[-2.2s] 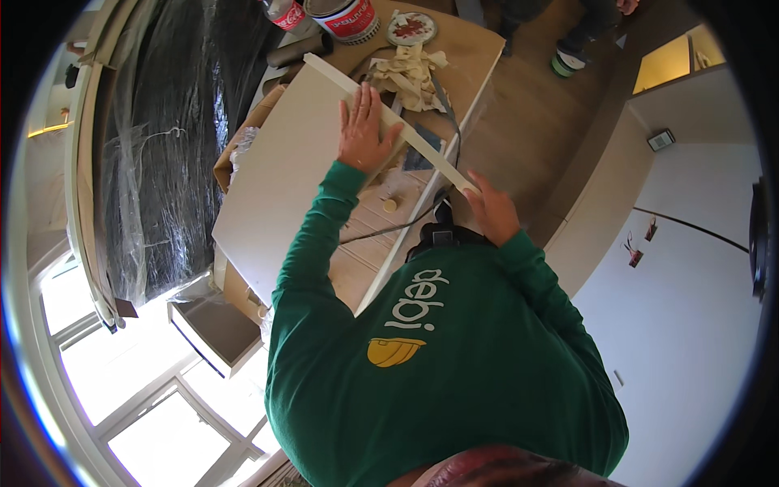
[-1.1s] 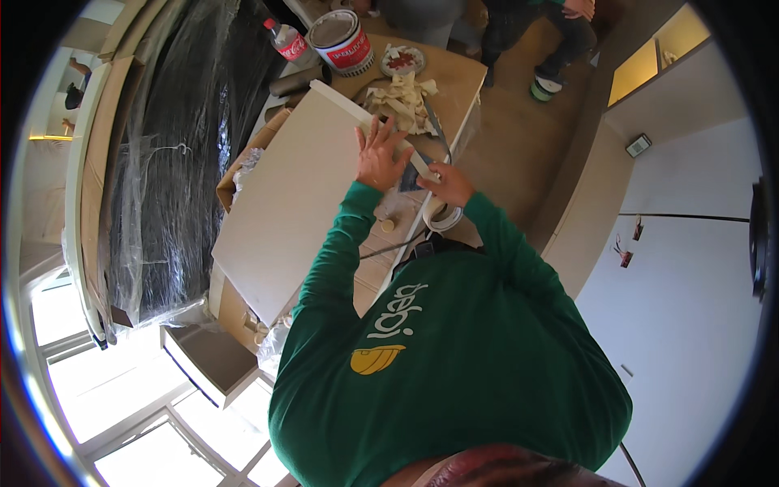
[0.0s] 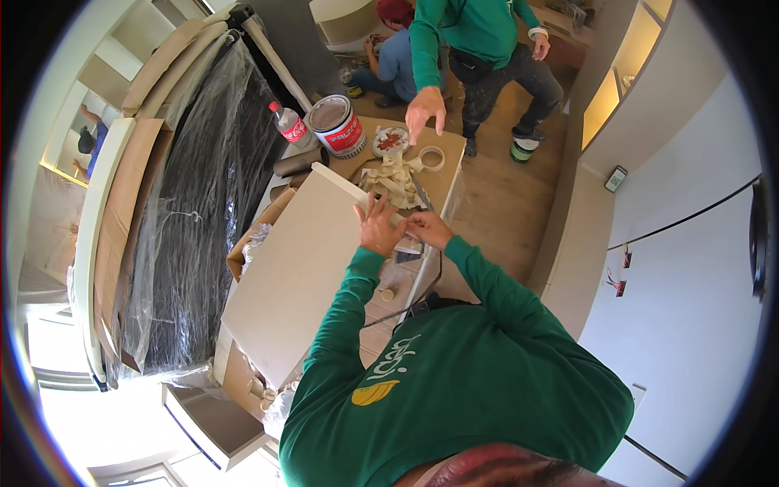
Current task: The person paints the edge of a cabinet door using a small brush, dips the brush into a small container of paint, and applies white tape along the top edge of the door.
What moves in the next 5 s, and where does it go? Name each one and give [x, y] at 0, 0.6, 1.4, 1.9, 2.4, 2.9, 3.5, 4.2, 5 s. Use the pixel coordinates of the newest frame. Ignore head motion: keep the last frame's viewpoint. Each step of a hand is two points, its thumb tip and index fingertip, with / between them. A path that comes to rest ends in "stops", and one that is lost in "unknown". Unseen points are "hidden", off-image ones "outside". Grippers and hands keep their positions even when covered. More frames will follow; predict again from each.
masking tape roll: [408, 247] [430, 265] [464, 292] [444, 291] [419, 307] [436, 305] [547, 208] [601, 147] [615, 216]
small bottle with blue label: hidden hidden [304, 388] [312, 387] [353, 376] [393, 319] [523, 197] [565, 99] [555, 48]
tan bottle cap: [387, 293] [387, 293] [387, 293] [387, 293] [387, 293] [412, 276] [526, 189] [563, 89] [547, 39]
left hand: [403, 223]/[396, 209] [407, 219]/[394, 204] [319, 369]/[304, 391] [322, 371]/[303, 381] [377, 366]/[348, 362] [413, 317]/[391, 295] [518, 208]/[510, 182] [567, 114]/[559, 93] [555, 61]/[542, 43]
right hand: [405, 224]/[405, 229] [405, 231]/[408, 228] [476, 273]/[467, 262] [454, 266]/[460, 242] [389, 301]/[378, 277] [414, 286]/[420, 257] [530, 199]/[525, 171] [605, 131]/[617, 121] [626, 205]/[638, 209]

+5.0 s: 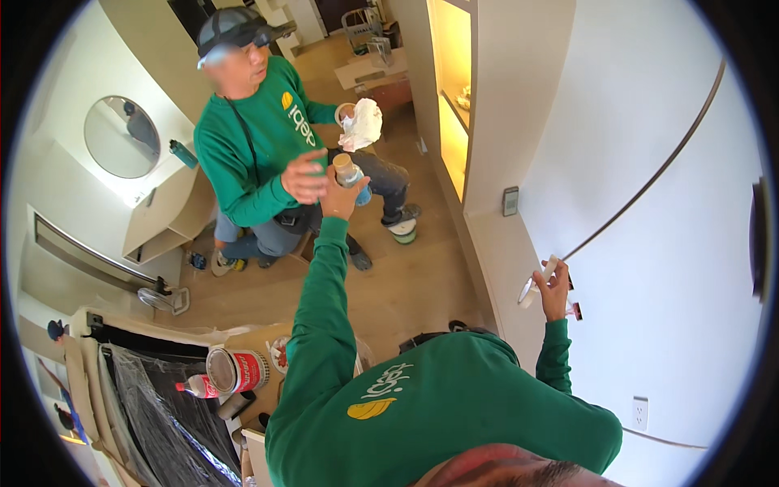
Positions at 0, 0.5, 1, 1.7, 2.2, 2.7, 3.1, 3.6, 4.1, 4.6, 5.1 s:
masking tape roll: [528, 292] [535, 275] [493, 269] outside outside outside outside outside outside outside outside
small bottle with blue label: [353, 181] [355, 177] [346, 142] hidden hidden hidden hidden hidden hidden hidden hidden
tan bottle cap: [342, 162] [331, 151] hidden hidden hidden hidden hidden hidden hidden hidden hidden
left hand: [367, 180]/[341, 167] [356, 168]/[335, 162] [446, 265]/[424, 246] outside outside outside outside outside outside outside outside
right hand: [535, 274]/[551, 259] [538, 259]/[551, 243] [486, 278]/[483, 247] outside outside outside outside outside outside outside outside

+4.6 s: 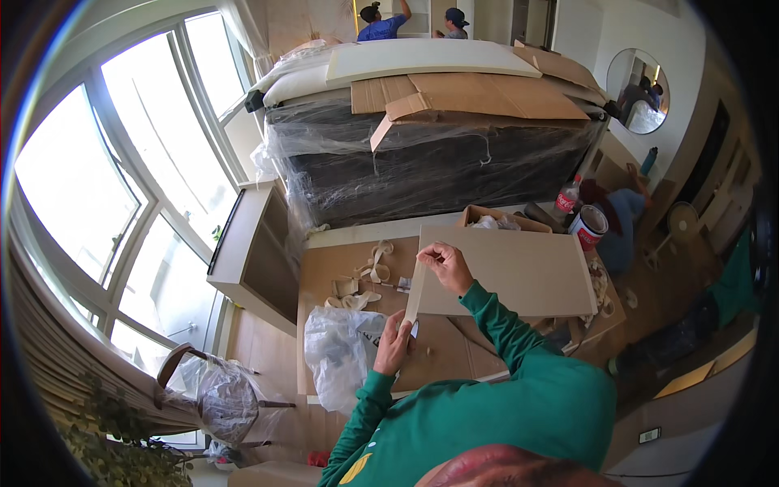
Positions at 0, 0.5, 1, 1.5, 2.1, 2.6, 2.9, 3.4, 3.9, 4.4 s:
masking tape roll: [409, 331] [405, 385] [416, 374] stops
left hand: [407, 322]/[407, 314] [402, 363]/[406, 366] [418, 344]/[421, 351] stops
right hand: [420, 257]/[422, 258] [426, 215]/[429, 216] [425, 223]/[429, 222] [423, 224]/[427, 223] [422, 224]/[427, 224] [423, 223]/[427, 223] [422, 224]/[426, 224] [422, 224]/[427, 223] [423, 222]/[428, 212] [424, 251]/[427, 237]

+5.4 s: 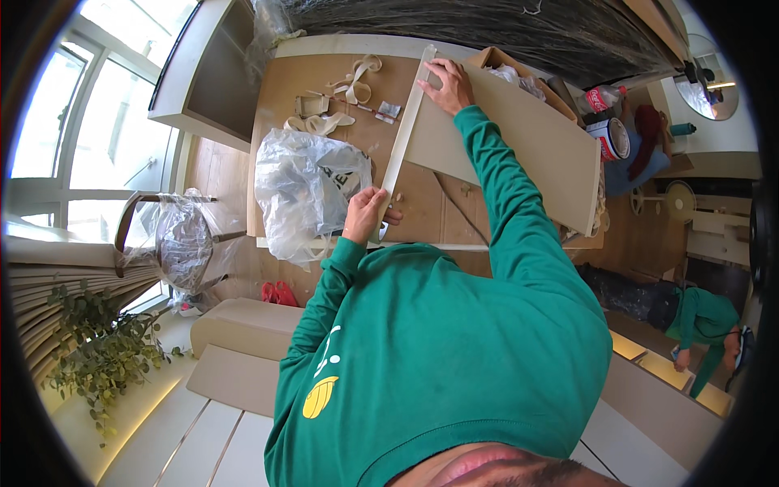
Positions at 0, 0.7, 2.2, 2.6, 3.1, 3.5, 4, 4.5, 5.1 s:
left hand: [384, 190]/[388, 200] [385, 191]/[389, 200] [384, 191]/[390, 201] [386, 190]/[392, 201] [386, 193]/[392, 203] [387, 192]/[391, 201] [388, 194]/[390, 199] [386, 196]/[384, 188] [373, 166]/[376, 157]
right hand: [420, 82]/[427, 64] [420, 82]/[427, 63] [418, 95]/[425, 67] [418, 94]/[426, 66] [420, 95]/[427, 66] [419, 95]/[427, 66] [410, 123]/[412, 94] [421, 95]/[427, 84] [387, 165]/[397, 161]

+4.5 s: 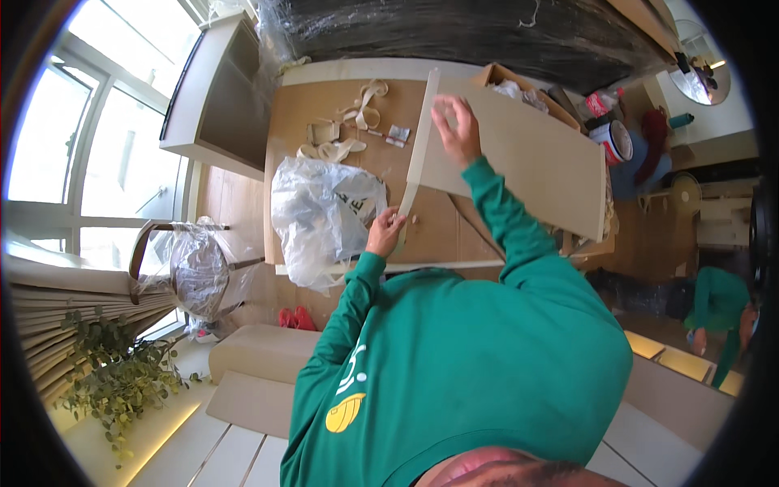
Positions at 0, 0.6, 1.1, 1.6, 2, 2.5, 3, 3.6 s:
left hand: [404, 218]/[402, 210] [390, 189]/[393, 180] [404, 182]/[403, 184] [400, 169]/[399, 173] [412, 164]/[411, 164] stops
right hand: [435, 118]/[440, 106] [405, 188]/[414, 183] [404, 198]/[414, 188] [404, 183]/[407, 184] [407, 178]/[411, 180] [405, 181]/[409, 186] [401, 182]/[408, 187] [385, 194]/[393, 197]

